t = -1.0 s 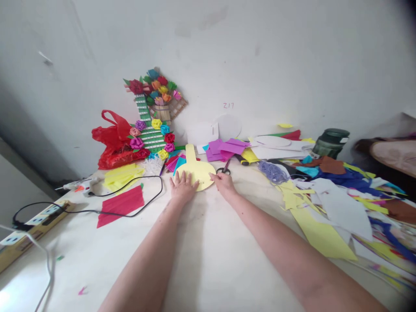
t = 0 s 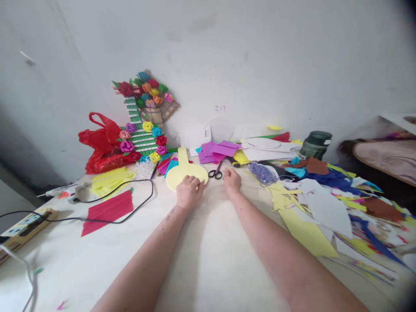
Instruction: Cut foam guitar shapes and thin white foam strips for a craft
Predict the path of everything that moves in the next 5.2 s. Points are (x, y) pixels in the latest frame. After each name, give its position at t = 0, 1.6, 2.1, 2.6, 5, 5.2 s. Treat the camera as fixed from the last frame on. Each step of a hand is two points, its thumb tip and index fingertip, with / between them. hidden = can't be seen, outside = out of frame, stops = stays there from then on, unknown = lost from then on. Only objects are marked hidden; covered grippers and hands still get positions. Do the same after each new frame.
pink crepe paper: (164, 166) (164, 164) (158, 162) (196, 182) (193, 192) (195, 206)
left hand: (203, 182)/(201, 187) (157, 170)/(158, 170) (147, 164)/(145, 164) (179, 174)/(180, 174) (182, 169)/(183, 170) (188, 176)/(189, 179)
right hand: (227, 170)/(222, 173) (192, 197)/(188, 189) (193, 195)/(189, 187) (206, 175)/(208, 169) unknown

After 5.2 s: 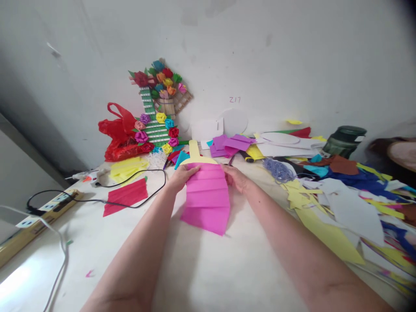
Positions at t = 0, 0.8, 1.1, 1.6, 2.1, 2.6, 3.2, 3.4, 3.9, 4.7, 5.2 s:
left hand: (201, 167)/(202, 170) (193, 172)/(195, 170) (196, 172)/(199, 170) (190, 175)/(193, 171) (192, 176)/(193, 171) (191, 178)/(188, 177) (191, 177)/(185, 179) (192, 178)/(185, 180) (193, 178)/(184, 180) (190, 179)/(183, 183) (195, 174)/(192, 167)
right hand: (218, 167)/(215, 167) (215, 173)/(211, 173) (211, 175)/(210, 172) (209, 176)/(207, 173) (208, 174)/(205, 172) (210, 175)/(208, 171) (210, 176)/(211, 171) (210, 176)/(211, 171) (212, 176)/(211, 171) (211, 176)/(211, 173) (210, 172)/(212, 174)

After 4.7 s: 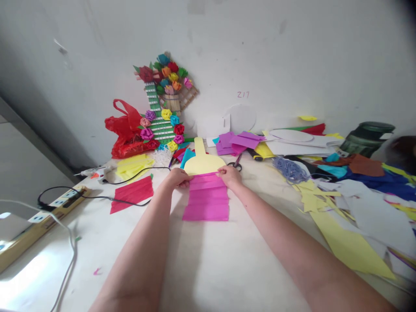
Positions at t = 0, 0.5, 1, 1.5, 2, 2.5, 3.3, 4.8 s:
pink crepe paper: (207, 198) (206, 197) (210, 185) (222, 185) (232, 188) (243, 188) (246, 186) (259, 185)
left hand: (196, 178)/(189, 181) (201, 172)/(198, 165) (201, 162)/(194, 171) (212, 169)/(205, 170) (211, 163)/(208, 168) (220, 170)/(217, 178) (221, 172)/(219, 176) (242, 189)/(244, 179)
right hand: (217, 174)/(218, 172) (217, 171)/(219, 173) (215, 171)/(216, 171) (221, 165)/(225, 170) (228, 174)/(230, 173) (248, 171)/(250, 175) (258, 171)/(258, 172) (230, 191)/(228, 176)

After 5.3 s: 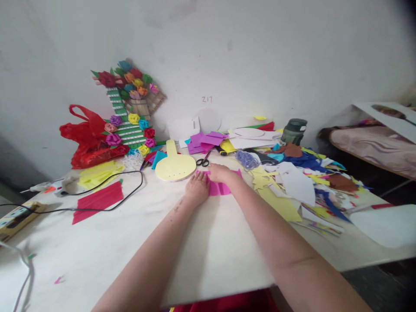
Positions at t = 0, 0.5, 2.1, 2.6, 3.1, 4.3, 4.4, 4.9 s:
pink crepe paper: (218, 186) (224, 181) (228, 179) (224, 183) (231, 181) (230, 180) (231, 179) (222, 181)
right hand: (208, 175)/(207, 171) (198, 174)/(200, 167) (211, 168)/(211, 166) (213, 167)/(212, 165) (216, 164)/(216, 160) (217, 165)/(217, 160) (217, 165)/(217, 160) (228, 157)/(231, 150)

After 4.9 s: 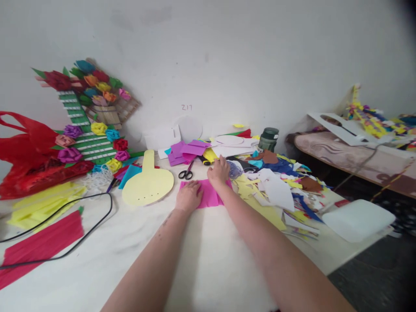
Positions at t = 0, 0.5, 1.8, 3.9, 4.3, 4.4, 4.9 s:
white rectangular foam sheet: (233, 144) (233, 144) (235, 144) (257, 94) (226, 108) (213, 113) (175, 149)
right hand: (212, 168)/(215, 160) (217, 173)/(221, 169) (226, 149)/(228, 146) (239, 125)/(248, 116) (228, 128)/(226, 119) (221, 133)/(218, 124) (193, 170)/(186, 162)

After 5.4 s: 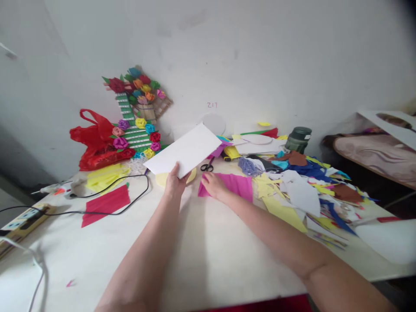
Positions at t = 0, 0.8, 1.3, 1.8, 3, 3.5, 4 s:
yellow foam guitar shape: (162, 179) (162, 179) (162, 179) (162, 179) (181, 173) (180, 179) (179, 179)
pink crepe paper: (228, 185) (231, 175) (230, 178) stops
white rectangular foam sheet: (185, 152) (179, 162) (177, 167) (156, 162) (139, 167) (148, 164) (154, 163)
left hand: (179, 164)/(175, 161) (172, 175)/(168, 170) (154, 174)/(159, 169) (174, 175)/(176, 173) (153, 172)/(157, 171) (163, 172)/(167, 171) (166, 171)/(171, 170)
right hand: (203, 178)/(203, 174) (209, 174)/(215, 168) (213, 161)/(211, 165) (192, 169)/(192, 172) (182, 186)/(189, 174) (185, 177)/(188, 167) unknown

